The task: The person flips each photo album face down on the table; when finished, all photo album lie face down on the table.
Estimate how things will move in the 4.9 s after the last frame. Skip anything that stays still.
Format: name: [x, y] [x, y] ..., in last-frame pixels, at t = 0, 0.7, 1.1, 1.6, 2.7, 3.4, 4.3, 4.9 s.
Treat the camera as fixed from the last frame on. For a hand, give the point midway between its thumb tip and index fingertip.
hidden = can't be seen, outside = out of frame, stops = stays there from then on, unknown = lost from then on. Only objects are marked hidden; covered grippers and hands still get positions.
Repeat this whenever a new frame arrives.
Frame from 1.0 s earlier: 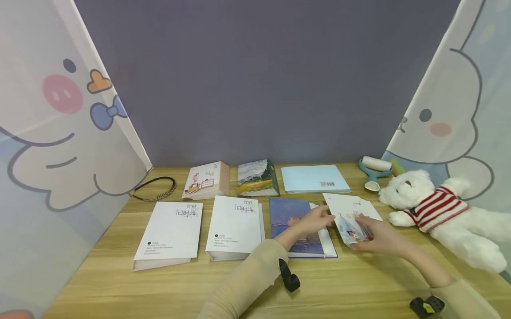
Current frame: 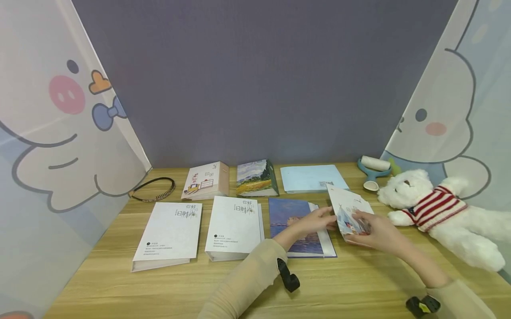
white illustrated photo album with light blue spine: [353, 215] [352, 213] [349, 211] [345, 208] [355, 206] [361, 210] [366, 212] [360, 216]
left hand: [340, 215] [338, 206] [341, 207] [343, 202] [349, 201] [356, 208] [360, 224] [350, 228]
right hand: [353, 230] [354, 223] [354, 215] [353, 209] [367, 200] [376, 205] [395, 206] [395, 216]

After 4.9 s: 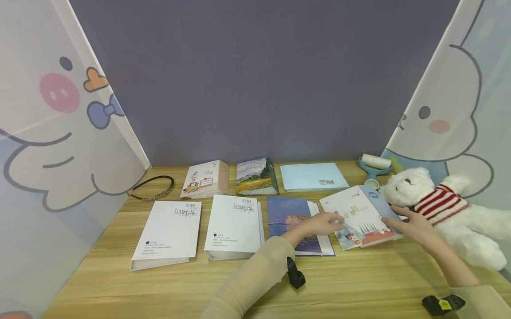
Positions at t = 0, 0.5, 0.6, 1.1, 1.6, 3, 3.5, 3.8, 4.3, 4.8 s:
left hand: [350, 228] [350, 232] [350, 232] [350, 232] [350, 229] [289, 206] [273, 211] [273, 212] [274, 210] [275, 206]
right hand: [396, 215] [394, 221] [392, 223] [387, 224] [386, 224] [316, 212] [311, 222] [309, 221] [309, 221] [300, 223]

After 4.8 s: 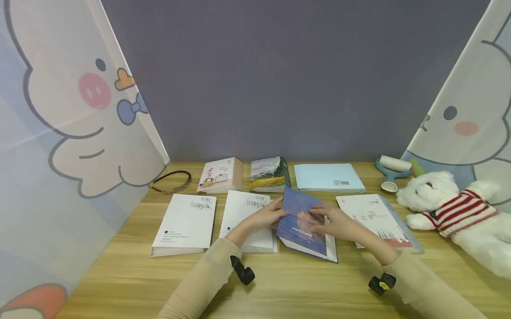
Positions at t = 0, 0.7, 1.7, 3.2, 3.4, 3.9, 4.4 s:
dark blue seascape photo album: [307, 224] [300, 212] [296, 205] [312, 217] [312, 219] stops
left hand: [287, 204] [282, 189] [290, 189] [303, 216] [297, 217] stops
right hand: [311, 222] [300, 213] [302, 199] [327, 202] [331, 204] [333, 213] [331, 218]

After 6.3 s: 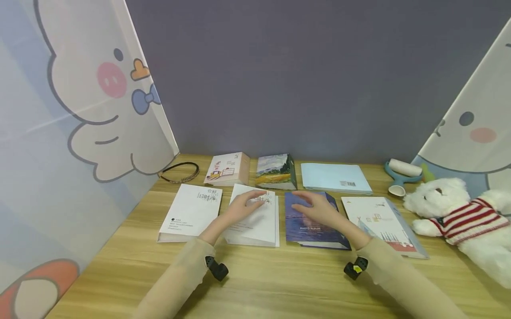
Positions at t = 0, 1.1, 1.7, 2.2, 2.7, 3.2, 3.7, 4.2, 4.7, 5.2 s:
white photo album with black lettering: [252, 215] [251, 215] [248, 212] [245, 209] [240, 203] [241, 201] [243, 202] [244, 201] [252, 201] [259, 207]
left hand: [264, 199] [232, 203] [230, 202] [226, 192] [220, 184] [226, 183] [231, 184] [233, 188] [242, 195] [246, 206]
right hand: [293, 202] [264, 222] [262, 221] [254, 216] [246, 204] [244, 202] [246, 199] [248, 191] [257, 193] [266, 199]

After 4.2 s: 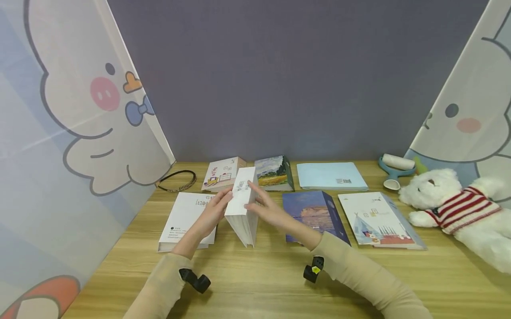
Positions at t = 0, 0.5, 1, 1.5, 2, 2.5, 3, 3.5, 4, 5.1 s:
white photo album with black lettering: [243, 205] [251, 204] [258, 210] [253, 215] stops
left hand: [231, 192] [240, 199] [245, 209] [239, 216] [235, 217] [235, 216] [235, 215] [234, 210] [218, 202] [174, 211]
right hand: [246, 194] [255, 196] [264, 201] [266, 204] [268, 209] [267, 212] [268, 210] [265, 207] [243, 200] [199, 222]

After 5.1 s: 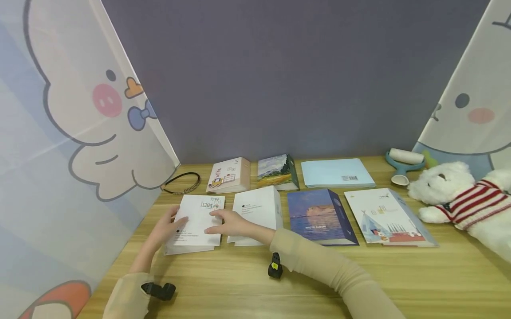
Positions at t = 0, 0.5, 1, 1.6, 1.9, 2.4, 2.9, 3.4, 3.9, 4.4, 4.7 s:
white photo album with black lettering: [196, 223] [196, 223] [195, 218] [201, 209] [201, 207] [199, 207] [206, 210] [201, 217] [197, 218] stops
left hand: [179, 214] [174, 218] [173, 208] [176, 196] [182, 196] [188, 199] [192, 209] [188, 214] [183, 217] stops
right hand: [203, 224] [205, 228] [199, 225] [196, 203] [196, 199] [202, 198] [205, 200] [207, 209] [206, 211] [208, 217] [209, 215]

